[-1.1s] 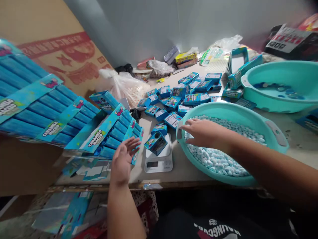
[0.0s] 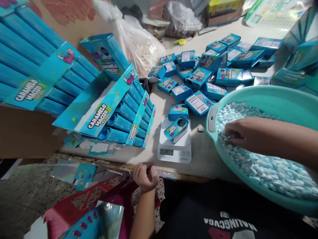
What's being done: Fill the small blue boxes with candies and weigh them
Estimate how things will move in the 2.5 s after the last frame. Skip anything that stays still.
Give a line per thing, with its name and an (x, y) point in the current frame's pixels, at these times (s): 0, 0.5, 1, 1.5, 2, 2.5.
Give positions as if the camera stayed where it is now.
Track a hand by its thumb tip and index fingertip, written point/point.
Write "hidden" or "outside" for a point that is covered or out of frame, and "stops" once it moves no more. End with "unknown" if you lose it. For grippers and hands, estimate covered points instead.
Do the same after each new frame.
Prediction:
small blue candy box with round hole: (176, 130) (176, 130) (176, 130) (176, 131) (239, 128) (230, 114)
left hand: (152, 167)/(153, 165) (151, 167)/(153, 165) (145, 162)/(143, 160) (181, 135)/(171, 129) (223, 137)/(249, 125) (225, 123)/(246, 114)
right hand: (228, 139)/(233, 141) (228, 136)/(230, 137) (230, 120)/(230, 120) (229, 122)/(229, 122) (241, 97)/(230, 106) (246, 94)/(237, 101)

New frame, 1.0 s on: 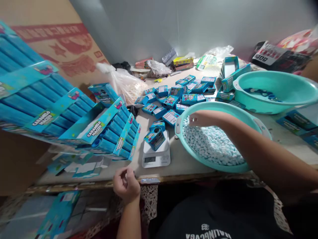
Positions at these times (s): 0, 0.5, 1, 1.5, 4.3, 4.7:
small blue candy box with round hole: (155, 139) (154, 138) (184, 124) (184, 119) (149, 138) (149, 138)
left hand: (129, 168)/(128, 168) (157, 140)/(150, 138) (177, 131)/(184, 120) (181, 124)/(191, 117) unknown
right hand: (190, 124)/(192, 125) (190, 126)/(192, 126) (188, 108)/(187, 115) (190, 106)/(190, 111) (195, 133)/(196, 129) (195, 132)/(196, 129)

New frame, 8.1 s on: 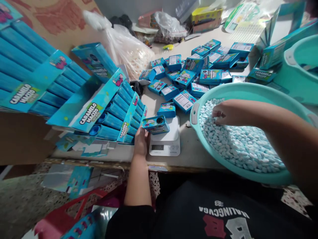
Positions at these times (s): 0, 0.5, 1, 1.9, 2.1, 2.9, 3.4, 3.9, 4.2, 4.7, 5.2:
small blue candy box with round hole: (155, 125) (154, 126) (160, 127) (186, 114) (197, 115) (159, 123) (159, 123) (159, 123) (159, 123) (185, 116) (166, 115)
left hand: (140, 126)/(148, 123) (133, 124)/(148, 123) (163, 137)/(154, 123) (187, 124)/(207, 118) (195, 123)/(213, 119) (164, 127)/(153, 120) (130, 125)/(142, 117) (134, 124)/(139, 116) (137, 127)/(144, 118) (179, 123)/(190, 114) (169, 123)/(162, 115)

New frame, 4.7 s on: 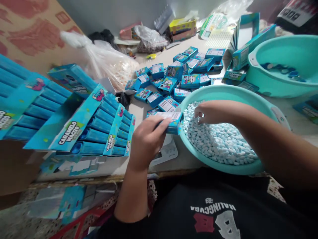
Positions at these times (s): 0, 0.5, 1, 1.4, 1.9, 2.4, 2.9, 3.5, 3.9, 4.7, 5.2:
small blue candy box with round hole: (168, 122) (151, 122) (145, 131) (145, 131) (145, 131) (145, 131) (145, 131) (145, 131) (145, 131) (147, 128) outside
left hand: (163, 130)/(169, 120) (154, 130)/(146, 124) (130, 141)/(137, 130) (120, 139)/(136, 128) (120, 138)/(136, 129) (118, 139)/(135, 129) (119, 139)/(136, 130) (120, 138)/(136, 129) (120, 138)/(135, 130) (159, 127)/(147, 120) (38, 56)/outside

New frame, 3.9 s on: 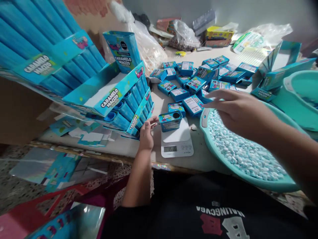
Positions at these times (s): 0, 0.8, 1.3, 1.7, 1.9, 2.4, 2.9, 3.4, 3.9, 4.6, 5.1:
small blue candy box with round hole: (170, 121) (177, 118) outside (125, 21) (123, 17) (141, 25) (141, 25) (141, 25) (141, 25) (141, 25) hidden
small blue candy box with round hole: (176, 109) (176, 109) (176, 109) (176, 109) (176, 109) (176, 109) (176, 109) (177, 109) (217, 106) (235, 106) (240, 107)
left hand: (145, 121)/(157, 117) (188, 120)/(177, 111) (129, 12)/outside (132, 48)/(119, 32) (133, 54)/(113, 27) (137, 85)/(85, 39) (150, 84)/(123, 51) (187, 108)/(175, 100) (224, 111)/(202, 91) (241, 113)/(233, 104) (241, 116)/(238, 105)
right hand: (217, 108)/(202, 110) (248, 148)/(239, 145) (262, 142)/(255, 141) (266, 142)/(256, 143) (265, 142)/(253, 144) (256, 144)/(244, 142) (252, 146)/(241, 139) (235, 144)/(231, 123) (223, 132)/(217, 119) unknown

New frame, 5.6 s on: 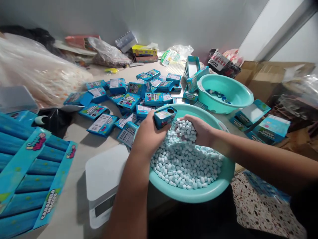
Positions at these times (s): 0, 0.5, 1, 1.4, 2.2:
small blue candy box with round hole: (164, 118) (173, 123) (174, 123) (174, 124) (169, 121)
handful of pale blue and white candies: (185, 131) (196, 100) (194, 101) (191, 104) hidden
left hand: (170, 125)/(164, 116) (176, 132)/(172, 121) (175, 132)/(172, 126) (177, 132)/(173, 126) (173, 129)/(170, 118)
right hand: (178, 118)/(172, 126) (194, 87)/(188, 87) (196, 81)/(188, 83) (195, 83)/(183, 87) (178, 97)/(179, 104)

